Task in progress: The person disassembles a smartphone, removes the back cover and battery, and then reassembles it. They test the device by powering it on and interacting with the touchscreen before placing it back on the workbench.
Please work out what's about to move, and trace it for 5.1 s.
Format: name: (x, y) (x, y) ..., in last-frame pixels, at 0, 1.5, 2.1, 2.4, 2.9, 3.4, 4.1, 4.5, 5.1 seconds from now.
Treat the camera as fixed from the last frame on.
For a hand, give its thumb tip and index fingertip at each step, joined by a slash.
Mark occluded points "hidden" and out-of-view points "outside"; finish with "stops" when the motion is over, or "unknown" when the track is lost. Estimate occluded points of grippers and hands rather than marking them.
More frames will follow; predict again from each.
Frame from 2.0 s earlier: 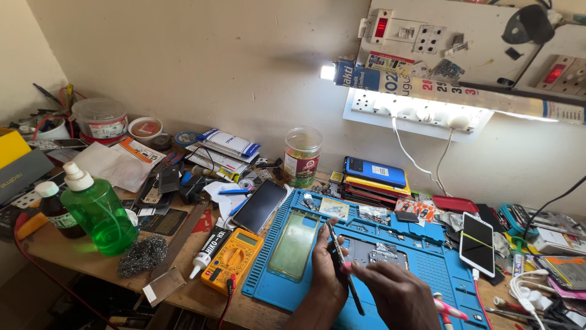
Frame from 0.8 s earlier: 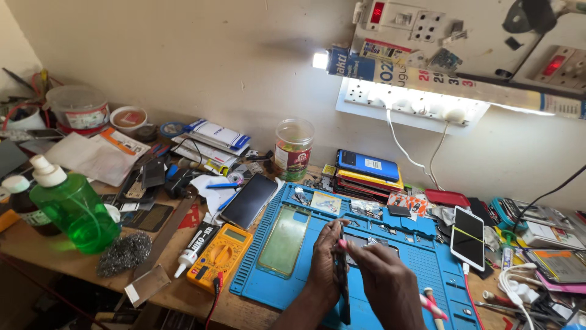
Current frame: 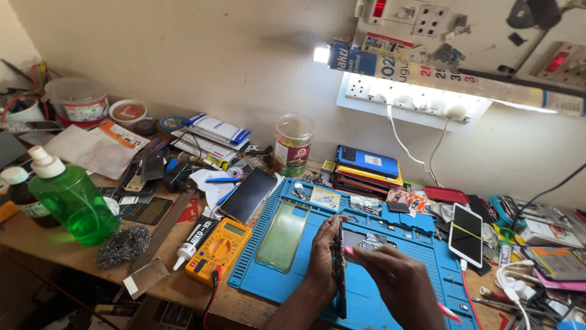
black smartphone with exposed battery: (341, 269) (340, 268) (367, 256) (373, 265) (370, 262) (350, 255) (349, 275) (357, 259) (375, 241)
pink and white toothbrush: (407, 288) (400, 271) (428, 283) (443, 273) (448, 272) (462, 291) stops
left hand: (335, 219)/(344, 218) (327, 220)/(346, 220) (376, 270)/(370, 205) (382, 282)/(380, 218) (376, 278)/(379, 216) (330, 223)/(328, 203) (325, 277)/(326, 240) (329, 240)/(329, 233) (353, 196)/(362, 201)
right hand: (363, 268)/(354, 250) (351, 242)/(341, 226) (399, 262)/(391, 241) (395, 245)/(385, 221) (396, 240)/(388, 220) (422, 278)/(425, 259) (369, 315)/(374, 276) (392, 285)/(376, 285) (403, 269)/(383, 269)

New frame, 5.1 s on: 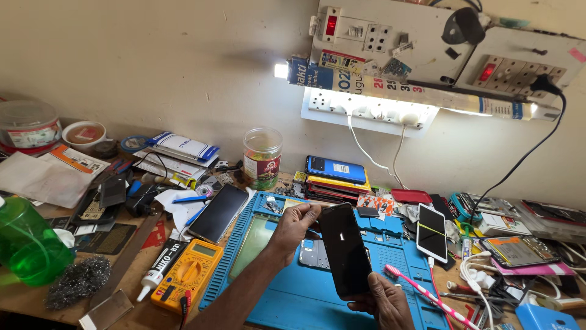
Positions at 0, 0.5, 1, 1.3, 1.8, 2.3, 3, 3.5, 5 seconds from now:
black smartphone with exposed battery: (345, 250) (349, 257) (348, 258) (347, 257) (350, 258) (328, 283) (322, 299) stops
left hand: (322, 208)/(331, 212) (328, 229)/(335, 217) (320, 224)/(329, 223) (322, 221)/(329, 221) (337, 247)/(335, 227) (273, 188)/(280, 184) (319, 247)/(316, 242) (324, 250)/(318, 245) (349, 268)/(346, 268)
right hand: (375, 274)/(357, 277) (368, 262)/(356, 261) (364, 268)/(357, 263) (364, 289)/(362, 281) (365, 287)/(366, 282) (367, 310)/(362, 291) outside/(350, 308) (377, 280)/(373, 273) (355, 279)/(356, 280)

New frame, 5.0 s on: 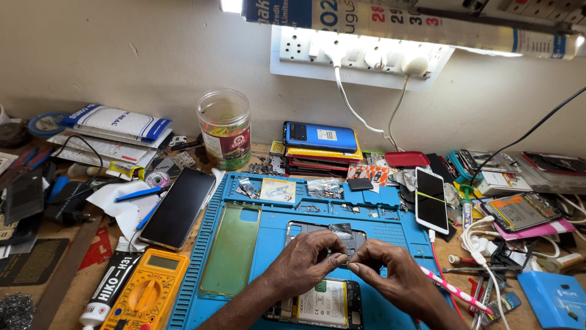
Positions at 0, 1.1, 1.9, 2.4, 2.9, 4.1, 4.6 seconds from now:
black motherboard cover plate: (342, 237) (342, 237) (342, 237) (341, 247) (350, 249) (254, 224) (252, 224)
left hand: (344, 261)/(340, 259) (343, 248)/(338, 256) (321, 227)/(318, 229) (322, 243)/(317, 229) (340, 244)/(339, 229) (247, 213)/(246, 206) (290, 215)/(291, 211)
right hand: (351, 270)/(352, 269) (350, 266)/(353, 254) (371, 250)/(374, 244) (362, 255)/(363, 248) (373, 244)/(375, 239) (361, 250)/(362, 245) (357, 248)/(355, 241)

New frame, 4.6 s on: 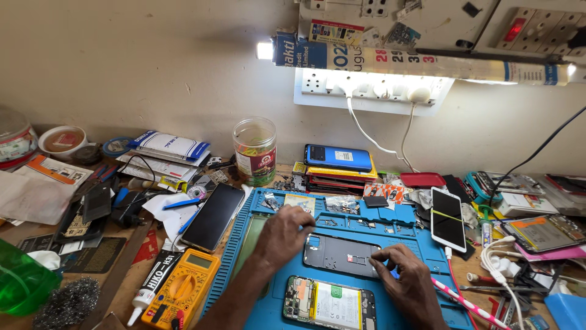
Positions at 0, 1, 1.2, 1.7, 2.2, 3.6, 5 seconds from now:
left hand: (312, 229)/(312, 226) (333, 242)/(330, 240) (335, 244)/(330, 242) (327, 239)/(324, 238) (325, 237)/(322, 235) (325, 231)/(321, 231) (316, 233)/(323, 235)
right hand: (374, 264)/(372, 257) (343, 250)/(343, 244) (342, 250)/(341, 245) (344, 250)/(343, 246) (349, 254)/(343, 246) (334, 259)/(336, 254) (338, 244)/(339, 238)

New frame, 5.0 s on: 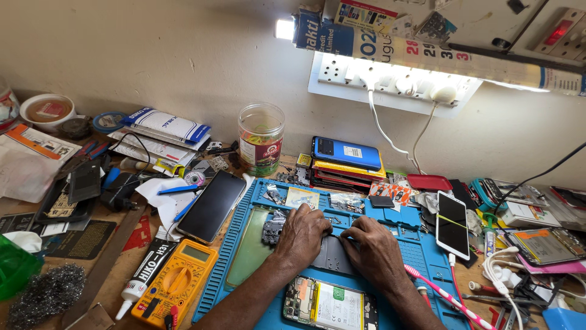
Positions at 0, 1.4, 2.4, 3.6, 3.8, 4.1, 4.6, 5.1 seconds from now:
left hand: (320, 230)/(327, 232) (329, 233)/(326, 235) (332, 234)/(330, 231) (334, 232)/(334, 232) (332, 232)/(333, 231) (328, 231)/(327, 228) stops
right hand: (342, 243)/(344, 236) (340, 241)/(340, 234) (341, 240)/(344, 236) (358, 232)/(358, 224) (361, 230)/(362, 221) (365, 242)/(362, 237) (359, 263)/(356, 256) (358, 263)/(361, 259)

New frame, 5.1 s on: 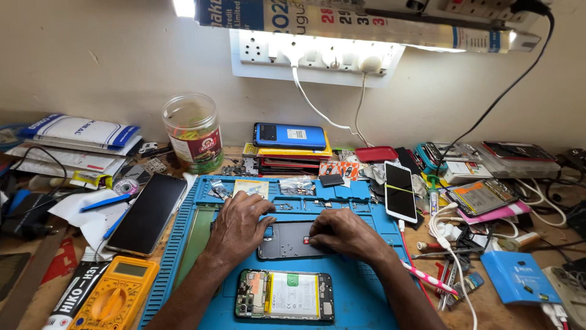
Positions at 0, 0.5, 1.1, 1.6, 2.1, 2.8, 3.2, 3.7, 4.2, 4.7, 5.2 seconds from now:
black smartphone with exposed battery: (285, 295) (285, 295) (285, 295) (285, 295) (291, 279) (305, 220) (293, 215) (290, 214) (293, 207) (294, 210) (290, 212)
small SIM tray with red card: (309, 240) (321, 227) (343, 228) hidden hidden hidden hidden hidden hidden hidden hidden
left hand: (272, 221)/(271, 211) (270, 226)/(266, 220) (267, 218)/(265, 215) (262, 203)/(258, 193) (255, 193)/(250, 182) (285, 210)/(292, 204) (279, 212)/(284, 202) (276, 213)/(281, 203) (273, 206)/(280, 201) (270, 197)/(281, 204) (271, 202)/(280, 201)
right hand: (311, 243)/(313, 238) (324, 227)/(322, 227) (348, 228)/(350, 226) (322, 273)/(319, 257) (324, 304)/(319, 276) (329, 221)/(316, 213) (307, 216)/(300, 209) (300, 218)/(297, 208) (306, 213)/(305, 202) (307, 211)/(302, 202) (304, 209)/(301, 207)

